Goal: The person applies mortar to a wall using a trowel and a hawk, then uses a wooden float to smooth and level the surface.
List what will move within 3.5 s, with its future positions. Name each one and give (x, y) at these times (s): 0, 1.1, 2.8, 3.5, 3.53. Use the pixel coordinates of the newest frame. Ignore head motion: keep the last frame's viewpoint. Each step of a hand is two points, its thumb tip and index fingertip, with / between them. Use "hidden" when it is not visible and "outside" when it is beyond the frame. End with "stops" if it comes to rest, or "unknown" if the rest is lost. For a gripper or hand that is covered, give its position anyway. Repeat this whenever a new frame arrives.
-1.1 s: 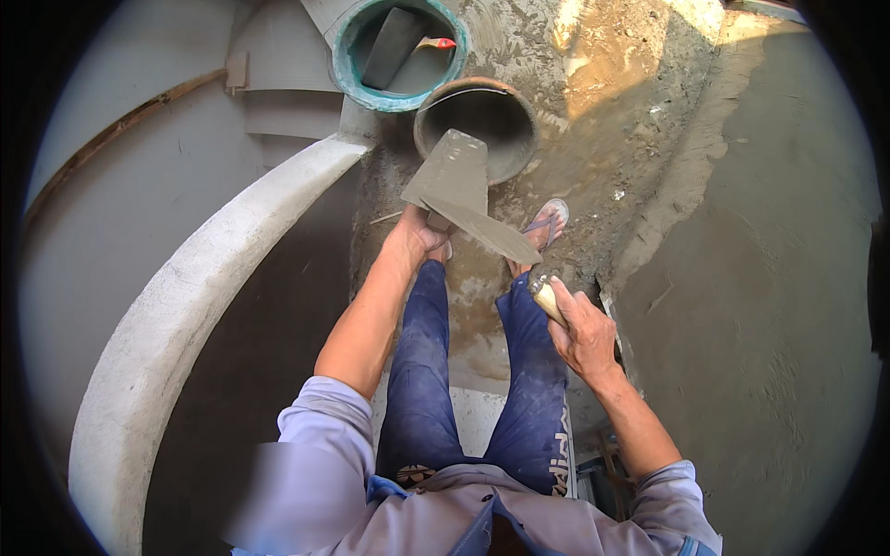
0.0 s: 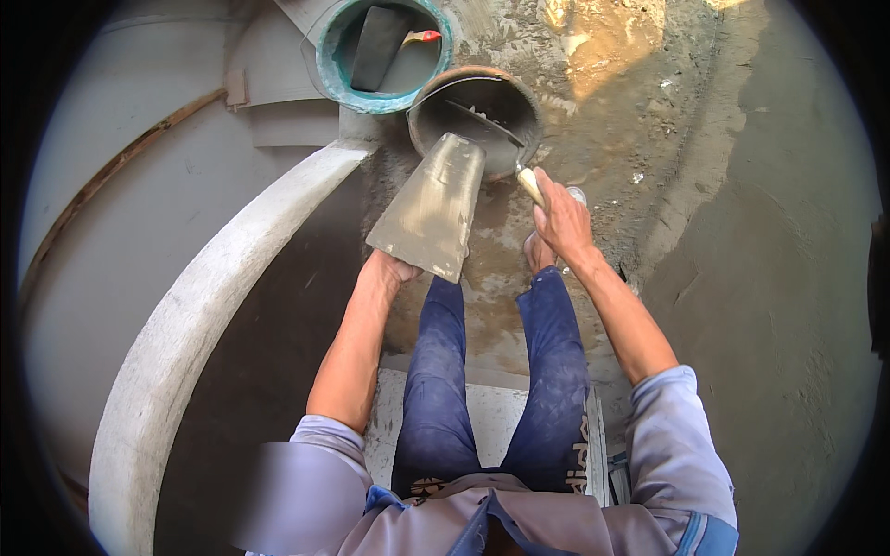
steel trowel with pale wooden handle: (509, 150) (492, 201) (569, 141) stops
flat mortar-covered hawk board: (431, 211) (372, 114) (538, 113) (549, 71) (543, 68)
brown mortar bucket: (476, 122) (476, 122) (528, 140) (523, 127) (524, 128)
left hand: (422, 208)/(437, 204) (399, 154)/(393, 129) (539, 136)/(540, 124) (531, 128)/(527, 103) (527, 126)/(523, 99)
right hand: (538, 209)/(539, 168) (514, 293)/(528, 238) (583, 170)/(574, 143) (582, 179)/(566, 147) (582, 180)/(566, 147)

